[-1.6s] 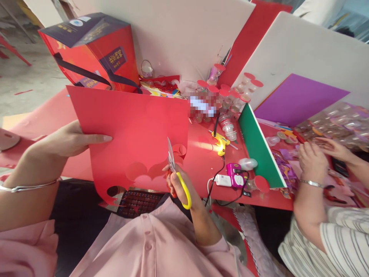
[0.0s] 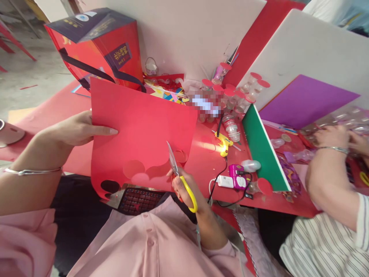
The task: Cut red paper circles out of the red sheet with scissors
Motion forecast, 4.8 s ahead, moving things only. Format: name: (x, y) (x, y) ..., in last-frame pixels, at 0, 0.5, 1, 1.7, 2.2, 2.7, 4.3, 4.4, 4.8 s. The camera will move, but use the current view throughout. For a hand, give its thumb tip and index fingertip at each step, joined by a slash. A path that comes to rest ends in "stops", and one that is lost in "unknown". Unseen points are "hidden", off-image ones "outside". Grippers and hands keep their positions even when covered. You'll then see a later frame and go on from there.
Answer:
red paper sheet with circular cutouts: (141, 138) (142, 139) (165, 147) (157, 143) (155, 140) (150, 140) stops
left hand: (123, 127)/(118, 119) (121, 134)/(120, 122) (136, 146)/(135, 149) (164, 151)/(161, 155) (164, 150)/(160, 154) (161, 151)/(156, 156) (159, 151)/(154, 155) (159, 151)/(154, 155) (159, 151)/(156, 151)
right hand: (174, 176)/(168, 178) (174, 180)/(166, 178) (182, 169)/(166, 175) (175, 179)/(164, 182) (171, 177)/(166, 186) (168, 179)/(161, 179) unknown

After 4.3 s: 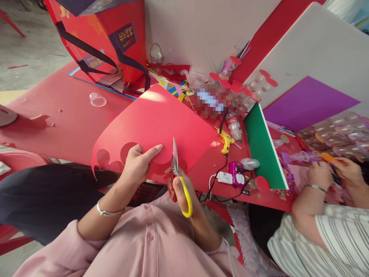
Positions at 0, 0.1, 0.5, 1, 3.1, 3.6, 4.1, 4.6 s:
red paper sheet with circular cutouts: (156, 132) (156, 132) (155, 132) (154, 132) (150, 139) (144, 144) (152, 148) (155, 142)
scissors with yellow and red handles: hidden hidden hidden (177, 177) hidden hidden (162, 187) (163, 185)
left hand: (166, 144)/(159, 147) (166, 144)/(159, 147) (166, 143)/(161, 143) (164, 143)/(159, 144) (170, 162)/(162, 168) (158, 161)/(154, 167) (150, 154)/(140, 160) (159, 153)/(151, 165)

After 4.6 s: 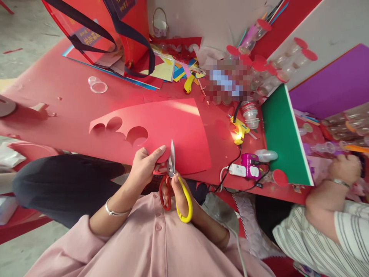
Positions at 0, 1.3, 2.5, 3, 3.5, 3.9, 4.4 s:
right hand: (173, 173)/(167, 190) (174, 174)/(164, 182) (177, 174)/(168, 185) unknown

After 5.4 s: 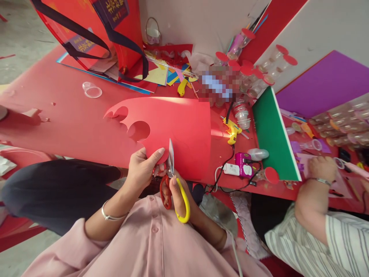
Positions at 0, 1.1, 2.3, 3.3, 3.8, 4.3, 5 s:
red paper sheet with circular cutouts: (170, 132) (172, 131) (171, 131) (179, 130) (182, 131) (188, 128) (195, 129)
scissors with yellow and red handles: (172, 178) (172, 179) (171, 177) (172, 178) (174, 180) (176, 180) (177, 171)
left hand: (168, 148)/(159, 160) (167, 149)/(157, 161) (167, 143)/(158, 158) (167, 148)/(156, 159) (170, 149)/(157, 160) (169, 150)/(155, 163) (171, 139)/(160, 150)
right hand: (172, 175)/(160, 182) (171, 175)/(160, 181) (169, 175)/(160, 182) (170, 176)/(161, 182) (172, 178)/(162, 182) (174, 178)/(162, 179) (174, 168)/(166, 174)

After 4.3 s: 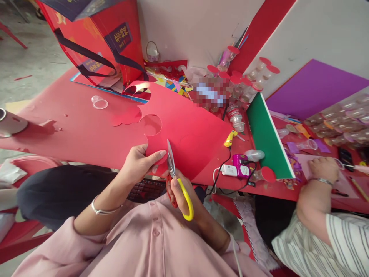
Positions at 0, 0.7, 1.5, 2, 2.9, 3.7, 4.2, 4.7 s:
red paper sheet with circular cutouts: (183, 131) (190, 131) (187, 122) (187, 120) (183, 122) stops
scissors with yellow and red handles: (175, 178) (175, 170) (175, 158) (174, 158) (172, 158) (171, 159) (170, 161) (167, 160)
left hand: (167, 150)/(155, 163) (168, 140)/(159, 151) (172, 129)/(163, 144) (170, 129)/(161, 144) (165, 132)/(158, 147) (165, 131)/(155, 144) (163, 130)/(152, 143) (161, 125)/(153, 140)
right hand: (172, 176)/(162, 179) (172, 167)/(165, 175) (174, 153)/(171, 172) (173, 153)/(171, 172) (168, 153)/(166, 167) (169, 153)/(168, 173) (167, 155)/(160, 163) (164, 156)/(157, 164)

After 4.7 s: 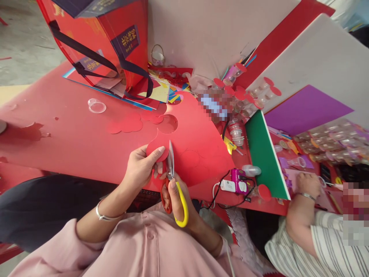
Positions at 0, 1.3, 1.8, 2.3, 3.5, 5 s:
red paper sheet with circular cutouts: (193, 143) (190, 145) (188, 146) (189, 146) (188, 149) (189, 151)

